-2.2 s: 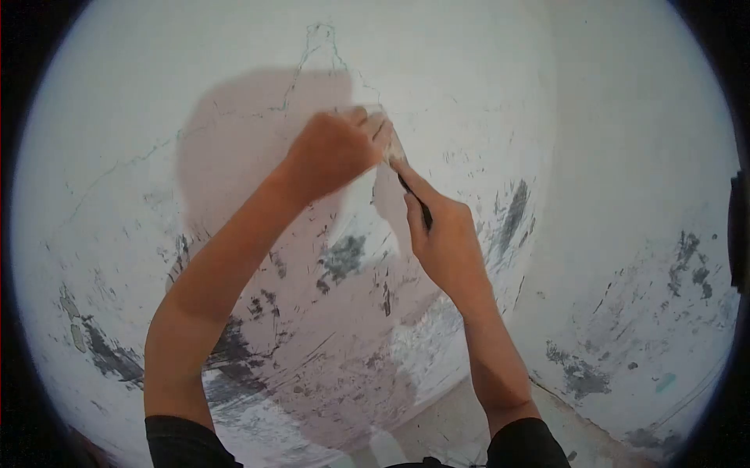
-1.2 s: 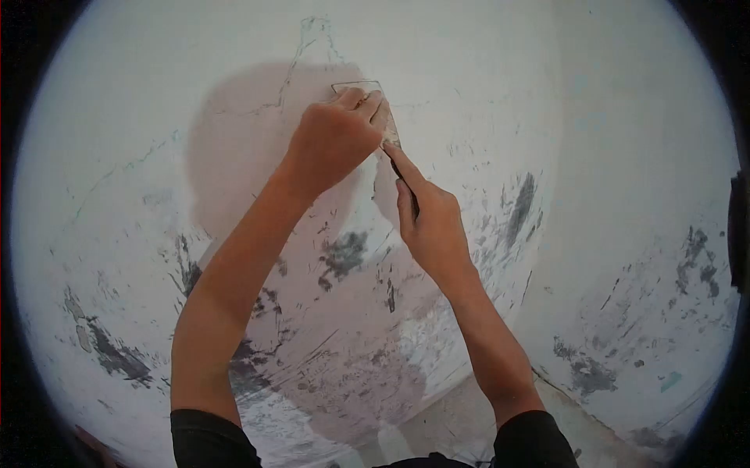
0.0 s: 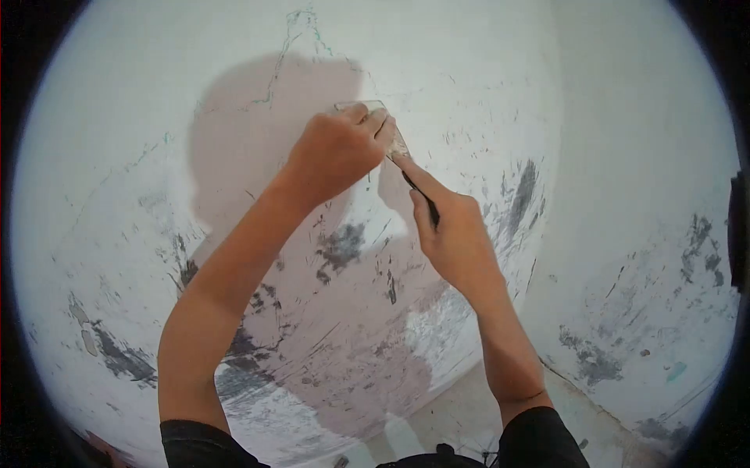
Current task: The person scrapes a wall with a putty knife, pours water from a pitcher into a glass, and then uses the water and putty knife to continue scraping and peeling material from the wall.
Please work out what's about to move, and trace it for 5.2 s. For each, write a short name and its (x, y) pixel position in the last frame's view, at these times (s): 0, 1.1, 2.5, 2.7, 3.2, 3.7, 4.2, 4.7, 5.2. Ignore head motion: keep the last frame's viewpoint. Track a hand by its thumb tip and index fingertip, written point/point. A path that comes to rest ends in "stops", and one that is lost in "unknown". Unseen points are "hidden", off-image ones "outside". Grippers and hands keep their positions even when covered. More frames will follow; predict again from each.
putty knife with black handle: (401, 159) (411, 156) (394, 140) (388, 146) (405, 159) (410, 147) (399, 143) (397, 140) (381, 126)
left hand: (365, 136)/(381, 119) (369, 131)/(383, 114) (354, 119)/(367, 103) (352, 128)/(367, 109) (367, 135)/(382, 120) (369, 129)/(383, 117) (355, 130)/(373, 113) (358, 126)/(372, 110) (348, 108)/(366, 98)
right hand: (418, 193)/(404, 150) (429, 192)/(412, 151) (407, 175)/(390, 130) (400, 188)/(386, 144) (425, 198)/(408, 154) (426, 184)/(411, 139) (420, 183)/(403, 137) (412, 175)/(396, 132) (400, 170)/(386, 132)

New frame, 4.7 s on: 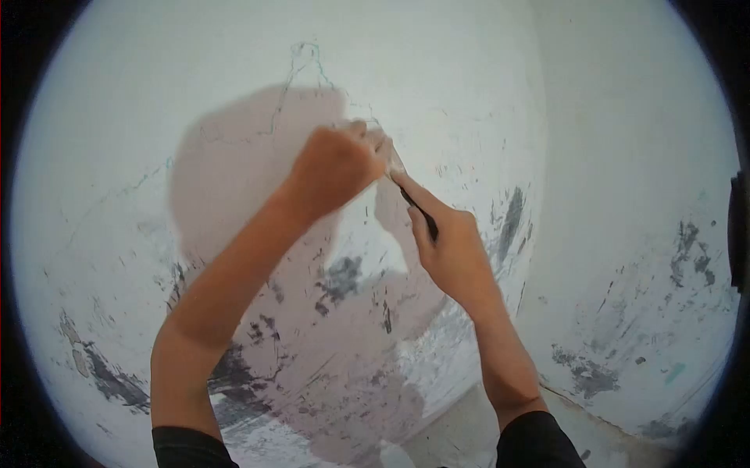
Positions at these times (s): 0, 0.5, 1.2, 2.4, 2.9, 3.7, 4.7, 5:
putty knife with black handle: (396, 175) (382, 162) (401, 182) (410, 194) (412, 187) (421, 191) (403, 177) (402, 168)
left hand: (358, 161)/(372, 145) (349, 143)/(366, 133) (367, 166)/(383, 149) (135, 276)/(103, 210) (377, 208)/(411, 161) (389, 179)/(402, 159) (368, 158)/(388, 142) (367, 153)/(385, 139)
right hand: (412, 210)/(397, 169) (400, 206)/(387, 169) (425, 219)/(408, 182) (429, 235)/(415, 200) (431, 226)/(416, 183) (436, 221)/(424, 182) (415, 214)/(401, 169) (418, 208)/(406, 162)

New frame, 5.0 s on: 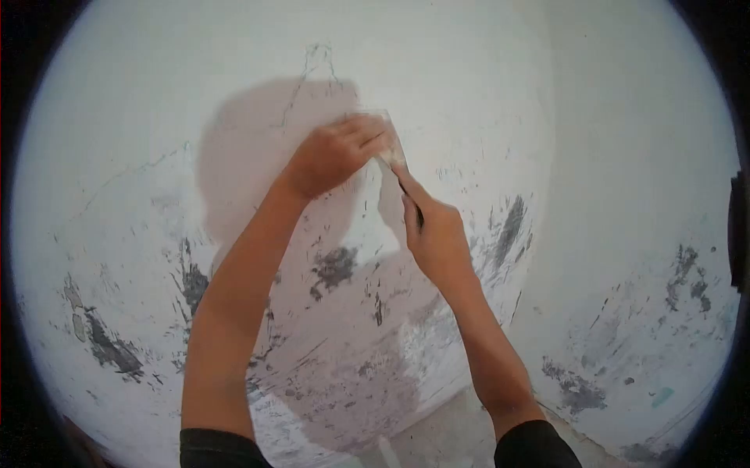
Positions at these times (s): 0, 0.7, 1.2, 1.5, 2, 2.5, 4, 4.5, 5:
putty knife with black handle: (400, 167) (399, 167) (403, 173) (410, 169) (406, 172) (409, 173) (411, 372) (402, 327) (383, 227)
left hand: (370, 151)/(386, 139) (365, 151)/(381, 139) (367, 152)/(387, 138) (372, 151)/(392, 135) (374, 155)/(392, 140) (376, 156)/(397, 141) (339, 424)/(340, 418) unknown
right hand: (412, 206)/(403, 162) (413, 198)/(403, 156) (414, 202)/(400, 161) (420, 199)/(407, 162) (417, 207)/(411, 168) (423, 202)/(413, 167) (386, 418)/(389, 407) unknown

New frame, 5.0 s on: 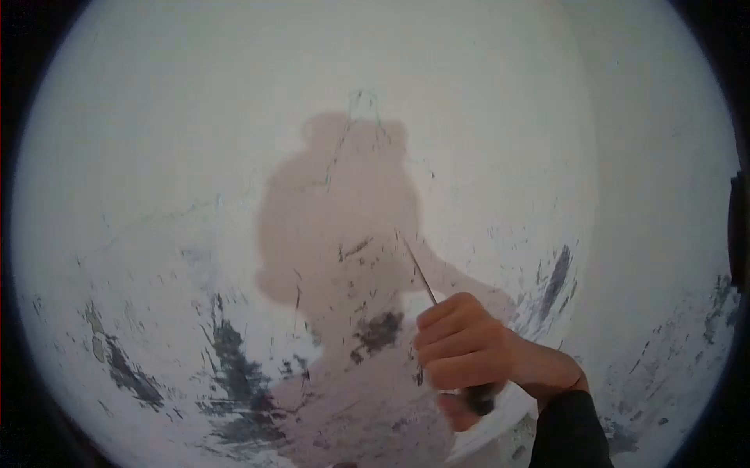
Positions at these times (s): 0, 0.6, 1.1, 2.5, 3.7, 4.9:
putty knife with black handle: (439, 310) (456, 436) (427, 447) outside outside (438, 429)
left hand: outside/(353, 466) (461, 449)/(456, 429) (420, 448)/(447, 447) outside outside (337, 462)/(345, 461)
right hand: (413, 400)/(439, 377) (597, 376)/(526, 342) (584, 432)/(548, 386) outside outside (396, 457)/(412, 461)

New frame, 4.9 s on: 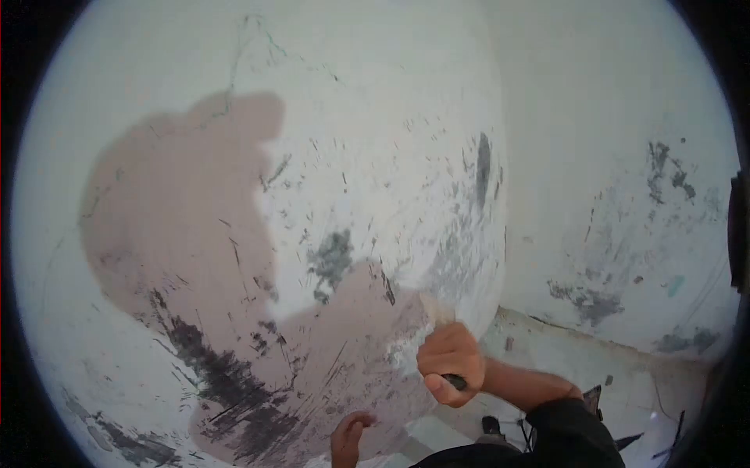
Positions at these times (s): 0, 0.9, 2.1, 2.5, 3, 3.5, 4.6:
putty knife with black handle: (445, 330) (405, 133) (395, 116) (392, 146) (393, 134) (397, 142) (400, 148)
left hand: (360, 420)/(366, 415) (389, 418)/(396, 415) (385, 423)/(393, 421) (387, 411)/(394, 409) (389, 413)/(396, 411) (391, 411)/(397, 409) (396, 412)/(402, 410)
right hand: (421, 379)/(437, 376) (396, 194)/(416, 189) (377, 170)/(396, 165) (395, 206)/(411, 197) (385, 200)/(402, 192) (392, 214)/(413, 195) (401, 218)/(421, 203)

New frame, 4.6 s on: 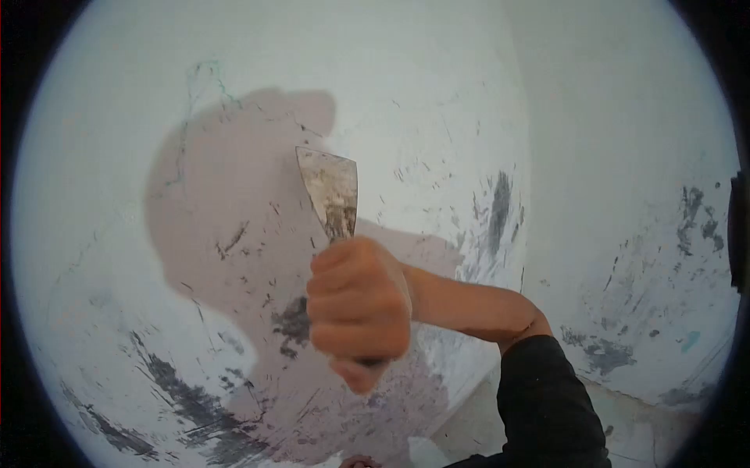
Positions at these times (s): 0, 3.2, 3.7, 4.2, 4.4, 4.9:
putty knife with black handle: (342, 242) hidden hidden hidden (435, 388) (358, 248)

